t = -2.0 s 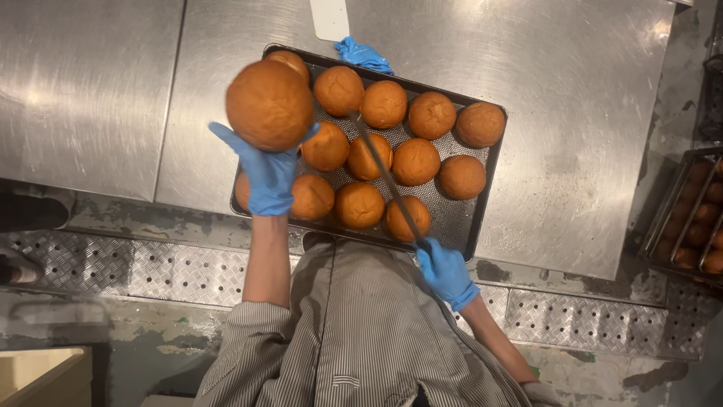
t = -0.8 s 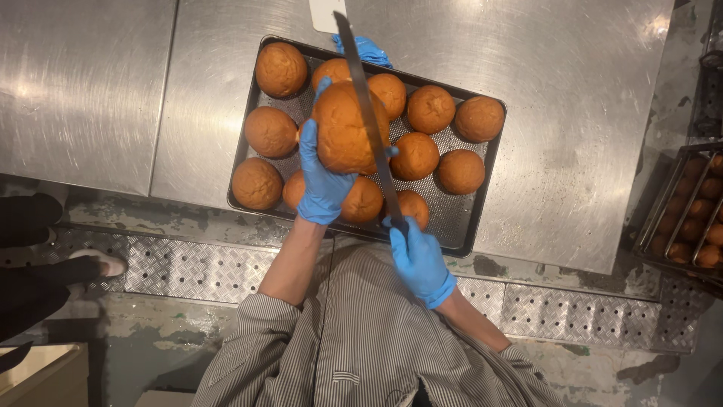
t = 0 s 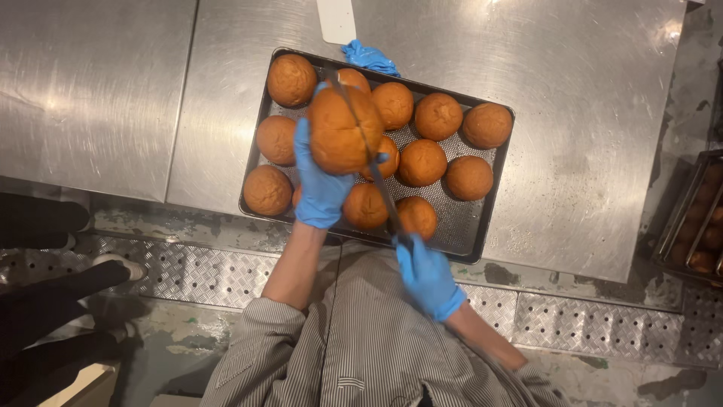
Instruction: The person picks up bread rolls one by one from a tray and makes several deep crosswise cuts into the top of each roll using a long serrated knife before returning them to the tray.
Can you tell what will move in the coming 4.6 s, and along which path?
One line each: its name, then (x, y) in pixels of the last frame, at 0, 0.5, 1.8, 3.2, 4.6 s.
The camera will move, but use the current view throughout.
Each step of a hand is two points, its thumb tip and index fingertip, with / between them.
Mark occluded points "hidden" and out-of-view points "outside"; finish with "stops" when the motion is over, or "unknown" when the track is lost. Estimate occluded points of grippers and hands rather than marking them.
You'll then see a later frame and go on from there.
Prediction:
long serrated knife: (372, 164) (367, 155) (502, 207) (439, 151) (393, 207)
round brown bread roll: (345, 129) (354, 133) (448, 230) (458, 235) (458, 235)
round brown bread roll: (415, 218) (415, 218) (415, 218) (432, 158) (259, 105)
left hand: (297, 126)/(328, 103) (310, 126)/(348, 107) (446, 231)/(445, 204) (389, 140)/(421, 132) (209, 130)/(249, 90)
right hand: (397, 248)/(399, 237) (390, 237)/(392, 228) (514, 291)/(499, 287) (435, 253)/(438, 240) (427, 266)/(429, 255)

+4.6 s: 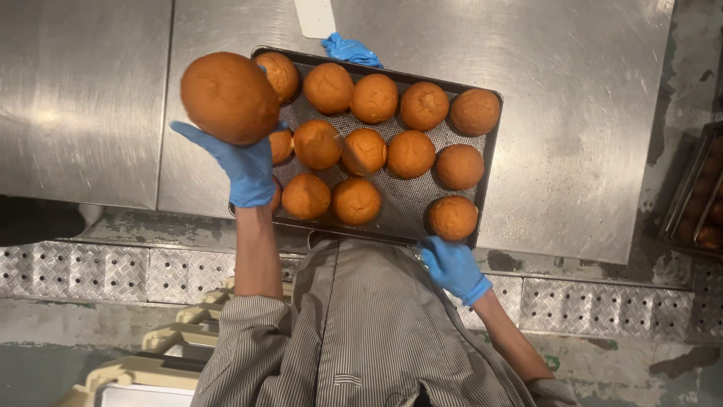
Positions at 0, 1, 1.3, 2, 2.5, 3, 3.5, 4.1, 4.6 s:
long serrated knife: (382, 194) (395, 150) (393, 129) (389, 182) (433, 136) (447, 138) (485, 125) (451, 156) (548, 202)
round brown bread roll: (229, 98) (397, 125) (410, 121) (366, 94) (421, 121) (486, 144) (554, 157) (631, 154) (457, 193)
left hand: (185, 128)/(225, 86) (335, 116)/(376, 101) (360, 116)/(372, 98) (298, 77)/(342, 64) (350, 101)/(379, 83) (387, 116)/(422, 102) (428, 126)/(458, 118) (473, 149)/(444, 96) (405, 169)/(406, 163)
right hand: (419, 252)/(421, 241) (412, 246)/(423, 233) (410, 225)/(423, 212) (417, 256)/(424, 247) (433, 243)/(431, 232) (435, 246)/(437, 234) (458, 237)/(460, 228) (450, 238)/(462, 229) (538, 289)/(542, 284)

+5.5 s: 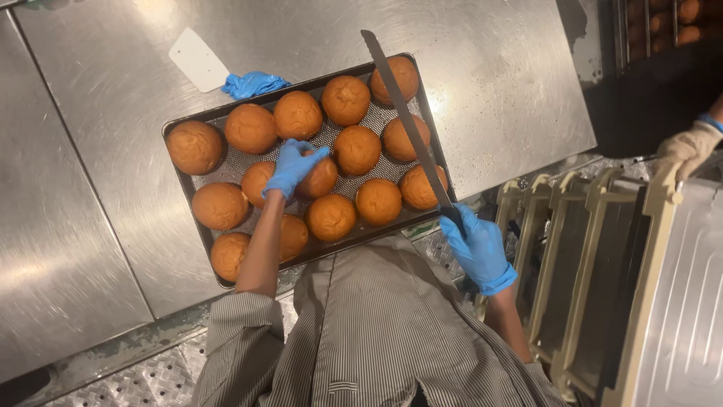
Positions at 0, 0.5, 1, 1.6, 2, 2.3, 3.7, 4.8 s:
long serrated knife: (412, 130) (421, 134) (400, 121) (392, 120) (390, 112) (386, 114) (357, 159) (413, 149)
round brown bread roll: (314, 175) (293, 138) (372, 112) (384, 138) (379, 136) (374, 135) (332, 123) (341, 97)
left hand: (328, 154)/(309, 149) (290, 137)/(288, 123) (334, 91)/(368, 86) (340, 107)/(384, 102) (331, 110)/(376, 100) (327, 109)/(381, 104) (301, 106)/(344, 94) (264, 93)/(331, 74)
right hand: (442, 220)/(446, 205) (442, 222)/(445, 211) (410, 213)/(417, 198) (407, 223)/(413, 207) (405, 224)/(408, 207) (405, 222)/(409, 205) (386, 239)/(388, 227) (421, 237)/(423, 226)

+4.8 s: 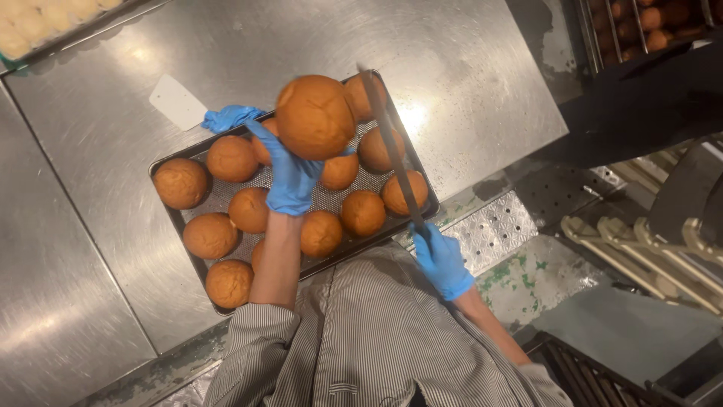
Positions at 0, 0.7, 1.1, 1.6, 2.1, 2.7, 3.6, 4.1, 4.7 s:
long serrated knife: (394, 156) (353, 155) (328, 117) (306, 133) (363, 197) (288, 135) (305, 164) (310, 199) (362, 162)
round brown bread roll: (315, 116) (324, 126) (327, 138) (314, 151) (188, 139) (264, 146) (276, 157) (223, 154) (300, 187)
left hand: (242, 123)/(305, 96) (278, 116)/(324, 100) (282, 130)/(317, 110) (265, 139)/(309, 119) (134, 177)/(197, 132) (218, 158)/(256, 126) (232, 170)/(266, 137) (242, 162)/(202, 142) (289, 174)/(280, 167)
right hand: (415, 239)/(416, 228) (391, 243)/(394, 229) (367, 208)/(370, 197) (357, 222)/(361, 210) (406, 251)/(406, 239) (345, 233)/(343, 224) (355, 244)/(357, 233) (363, 248)/(370, 240) (412, 231)/(412, 230)

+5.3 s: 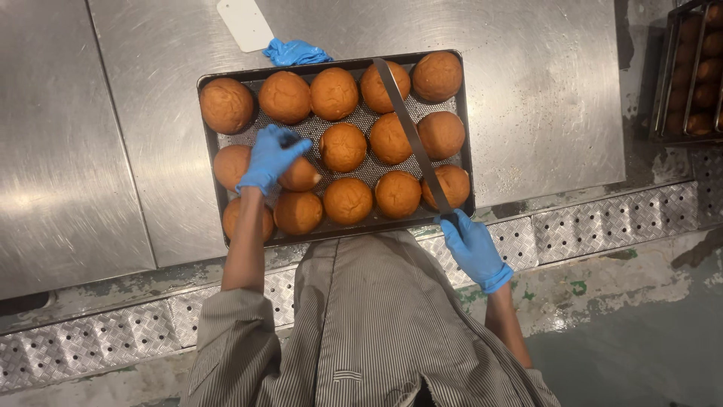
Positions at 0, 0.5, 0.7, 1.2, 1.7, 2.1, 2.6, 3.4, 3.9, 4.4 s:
long serrated knife: (416, 141) (407, 138) (399, 119) (381, 113) (365, 95) (356, 93) (386, 194) (352, 165) (345, 169) (352, 187)
round brown bread roll: (295, 168) (298, 153) (352, 132) (376, 125) (376, 137) (381, 143) (248, 98) (305, 119) (306, 128) (251, 106)
left hand: (309, 144)/(292, 133) (270, 147)/(287, 136) (309, 126)/(342, 116) (330, 111)/(364, 92) (332, 126)/(361, 109) (337, 129)/(368, 107) (185, 122)/(233, 81) (249, 109)/(296, 82) (254, 122)/(297, 95) (205, 109)/(243, 78)
right hand: (443, 223)/(440, 223) (435, 221)/(435, 217) (416, 219)/(415, 209) (408, 219)/(415, 203) (396, 204)/(400, 194) (388, 212)/(395, 196) (427, 255)/(433, 249) (388, 247)/(394, 237) (382, 243)/(390, 229) (397, 243)/(403, 231)

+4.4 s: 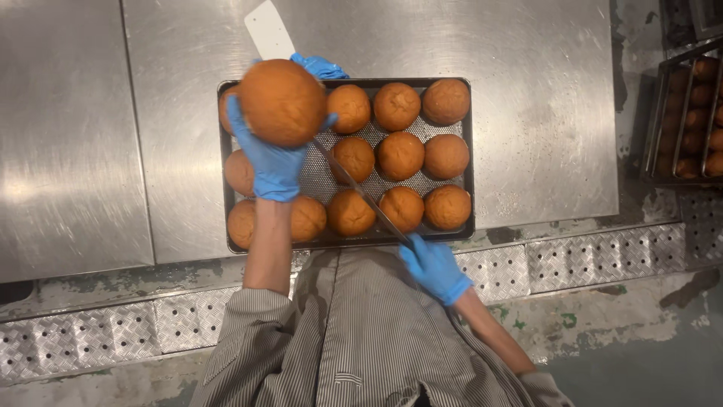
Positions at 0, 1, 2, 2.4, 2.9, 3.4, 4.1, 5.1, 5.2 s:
long serrated knife: (361, 192) (358, 163) (339, 178) (401, 152) (393, 141) (390, 142) (379, 129) (387, 133) (388, 164)
round brown bread roll: (281, 103) (321, 112) (283, 101) (305, 158) stops
round brown bread roll: (243, 172) (243, 172) (243, 172) (243, 172) (262, 175) (281, 137) (366, 125) (400, 131) (385, 109)
left hand: (234, 105)/(270, 80) (271, 113)/(305, 92) (266, 116)/(252, 93) (297, 148)/(281, 143) (278, 165)/(256, 148) (241, 132)/(272, 118) (322, 109)/(356, 99) (354, 105)/(392, 93) (330, 90)/(374, 68)
right hand: (402, 249)/(408, 238) (386, 244)/(389, 238) (374, 230)/(381, 221) (427, 225)/(430, 220) (423, 218)/(426, 213) (416, 218)/(415, 215) (402, 217)/(402, 208) (405, 214)/(417, 202) (414, 230)/(419, 224)

